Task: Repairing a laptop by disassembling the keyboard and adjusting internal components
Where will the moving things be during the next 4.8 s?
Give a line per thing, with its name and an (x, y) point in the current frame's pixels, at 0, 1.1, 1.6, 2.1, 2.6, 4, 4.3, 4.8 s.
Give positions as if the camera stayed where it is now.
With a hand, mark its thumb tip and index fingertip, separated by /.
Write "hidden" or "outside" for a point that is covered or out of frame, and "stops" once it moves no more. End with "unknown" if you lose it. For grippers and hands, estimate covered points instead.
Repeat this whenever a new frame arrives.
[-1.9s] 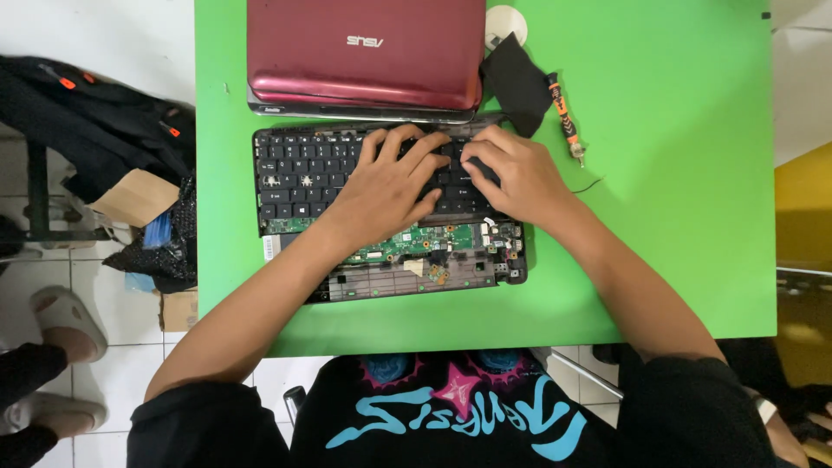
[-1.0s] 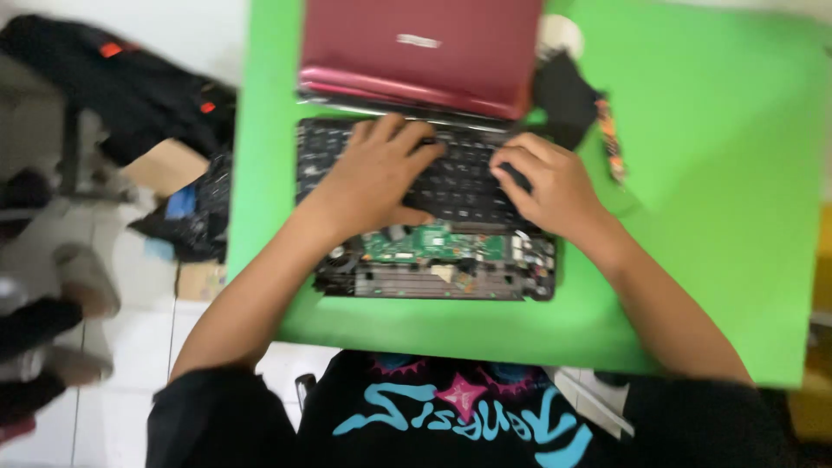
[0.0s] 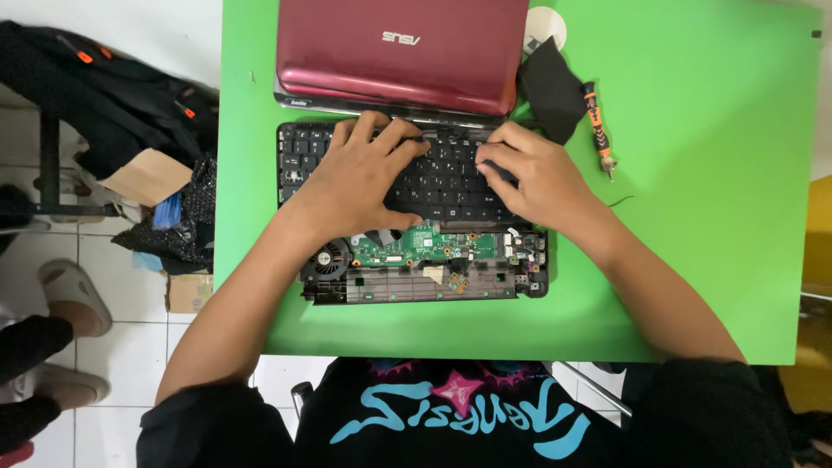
black laptop keyboard: (408, 175) (411, 175) (408, 174) (418, 177) (428, 191) (425, 192) (433, 191) (434, 193)
left hand: (411, 225)/(413, 161) (410, 222)/(416, 160) (410, 222)/(414, 161) (420, 228)/(428, 150) (430, 194)/(436, 151) (433, 192)/(432, 153) (434, 189)/(442, 148) (433, 188)/(437, 153)
right hand: (482, 168)/(475, 158) (474, 168)/(470, 162) (466, 173)/(461, 166) (474, 163)/(465, 153) (482, 171)/(475, 154) (472, 179)/(471, 164) (472, 177)/(470, 164) (455, 173)/(457, 161)

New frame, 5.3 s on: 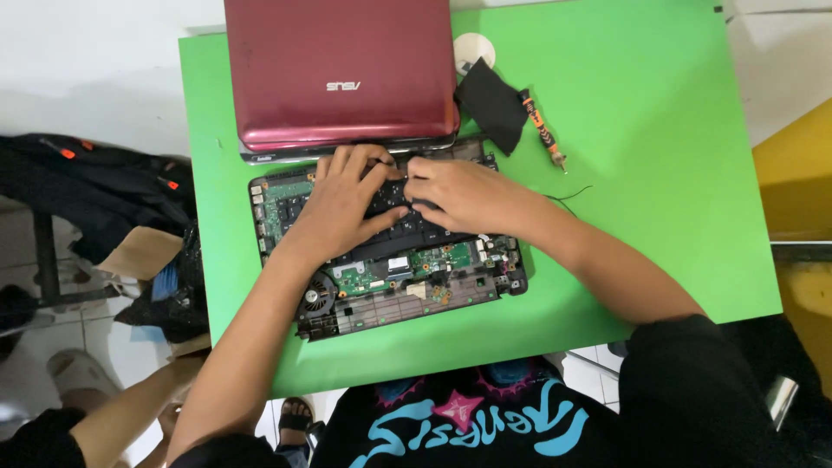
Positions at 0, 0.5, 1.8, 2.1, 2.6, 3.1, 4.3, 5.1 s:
left hand: (400, 212)/(395, 179) (395, 240)/(392, 183) (397, 238)/(389, 182) (397, 239)/(390, 181) (396, 239)/(390, 181) (397, 239)/(392, 181) (391, 240)/(377, 177) (389, 241)/(371, 183)
right hand: (419, 206)/(413, 200) (417, 203)/(416, 191) (405, 200)/(408, 187) (407, 198)/(406, 189) (405, 213)/(406, 205) (407, 196)/(412, 186) (401, 205)/(407, 197) (399, 194)/(404, 189)

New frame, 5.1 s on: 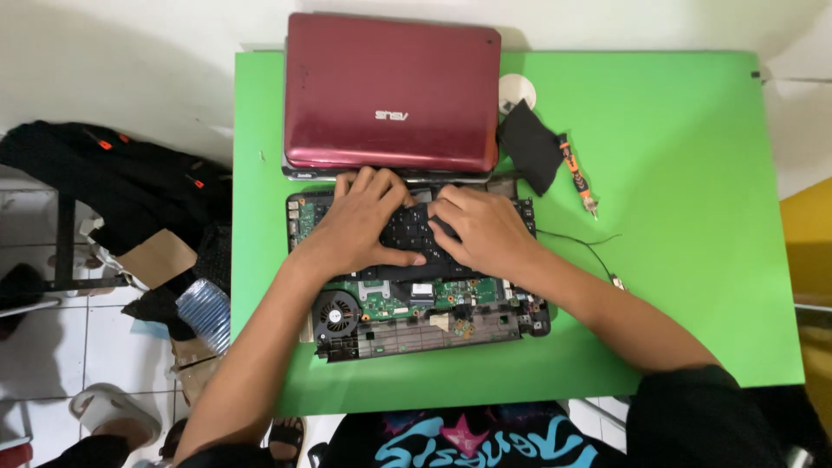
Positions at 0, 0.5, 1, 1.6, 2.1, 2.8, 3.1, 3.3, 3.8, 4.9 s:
black laptop keyboard: (424, 241) (425, 241) (424, 240) (428, 238) (429, 230) (464, 224) (466, 219) (465, 218) (446, 231) (447, 232)
left hand: (416, 270)/(405, 211) (419, 267)/(406, 210) (418, 268)/(407, 210) (421, 266)/(407, 212) (411, 280)/(416, 199) (454, 275)/(447, 186) (451, 269)/(444, 188) (446, 271)/(443, 186) (431, 272)/(431, 188) (428, 274)/(430, 186)
right hand: (433, 226)/(437, 220) (431, 235)/(436, 228) (428, 231)/(433, 224) (423, 227)/(431, 218) (439, 220)/(444, 210) (458, 226)/(463, 211) (452, 214)/(459, 203) (451, 222)/(456, 211) (436, 214)/(440, 205) (428, 225)/(433, 217)

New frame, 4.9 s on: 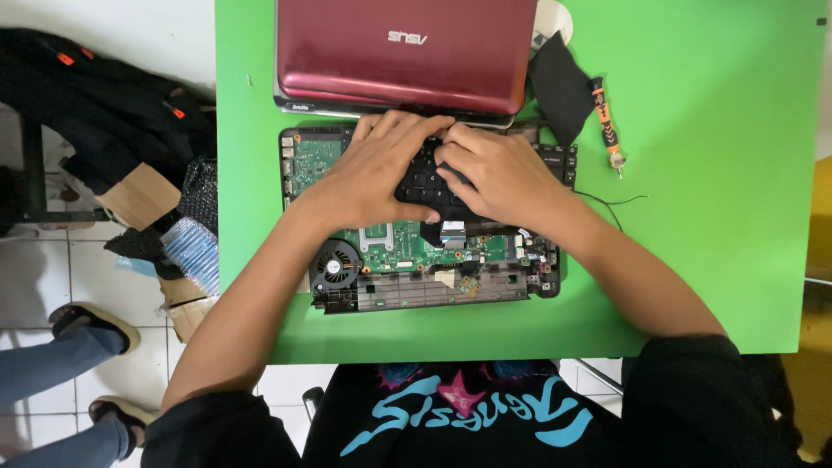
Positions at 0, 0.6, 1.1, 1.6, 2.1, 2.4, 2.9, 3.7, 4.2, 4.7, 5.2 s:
left hand: (436, 227)/(446, 127) (437, 227)/(444, 126) (439, 228)/(444, 125) (439, 226)/(444, 125) (439, 222)/(442, 122) (420, 211)/(421, 146) (432, 211)/(432, 143) (429, 223)/(428, 146) stops
right hand: (440, 172)/(446, 163) (436, 174)/(440, 166) (447, 175)/(446, 169) (448, 175)/(449, 169) (452, 175)/(447, 162) (447, 156)/(447, 147) (448, 172)/(459, 168) (447, 165)/(452, 156) (439, 174)/(439, 166) (438, 170)/(442, 161) (443, 178)/(445, 168)

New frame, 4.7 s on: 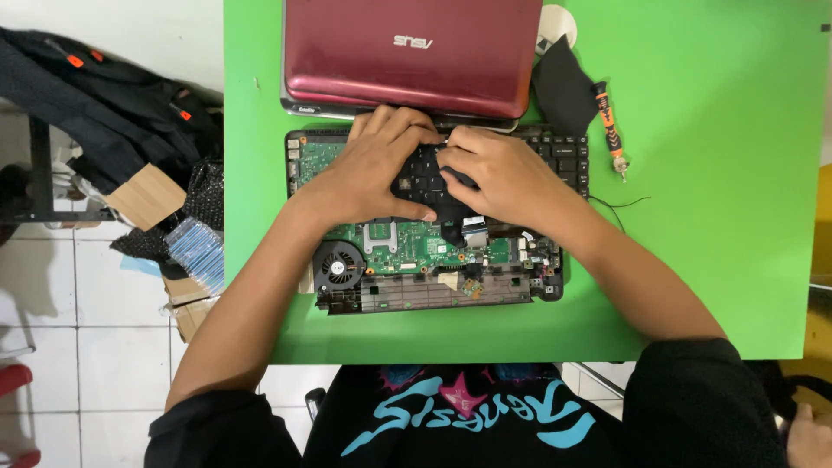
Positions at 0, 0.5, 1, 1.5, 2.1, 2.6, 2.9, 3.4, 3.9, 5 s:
left hand: (435, 225)/(433, 149) (433, 225)/(434, 150) (434, 227)/(434, 150) (431, 225)/(431, 150) (432, 225)/(432, 151) (433, 226)/(431, 150) (434, 227)/(433, 150) (422, 222)/(417, 143) (419, 225)/(410, 155) (422, 225)/(410, 148)
right hand: (442, 173)/(446, 164) (447, 181)/(449, 171) (440, 181)/(442, 171) (425, 182)/(429, 171) (440, 179)/(446, 173) (430, 179)/(432, 168) (444, 176)/(442, 166) (439, 174)/(437, 166) (434, 165)/(434, 157) (416, 163)/(418, 154)

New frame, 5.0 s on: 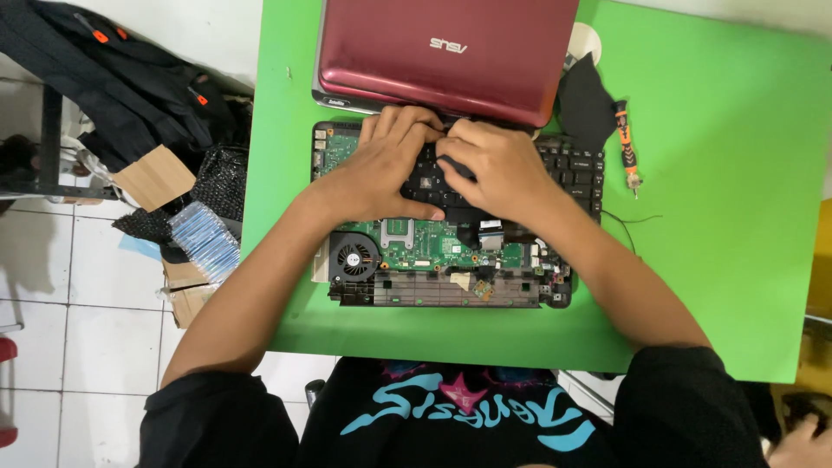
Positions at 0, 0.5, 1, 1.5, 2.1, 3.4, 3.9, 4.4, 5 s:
black laptop keyboard: (490, 182) (495, 182) (488, 181) (489, 181) (489, 182) (519, 183) stops
left hand: (440, 224)/(435, 147) (437, 222)/(435, 149) (436, 222)/(432, 151) (436, 223)/(433, 150) (437, 221)/(435, 147) (439, 227)/(440, 149) (439, 221)/(449, 139) (441, 226)/(437, 147) (441, 224)/(442, 130)
right hand: (439, 162)/(442, 154) (440, 166)/(441, 158) (444, 172)/(450, 165) (437, 164)/(438, 157) (428, 179)/(438, 174) (452, 168)/(461, 161) (449, 175)/(452, 169) (433, 168)/(442, 162) (422, 160)/(424, 152)

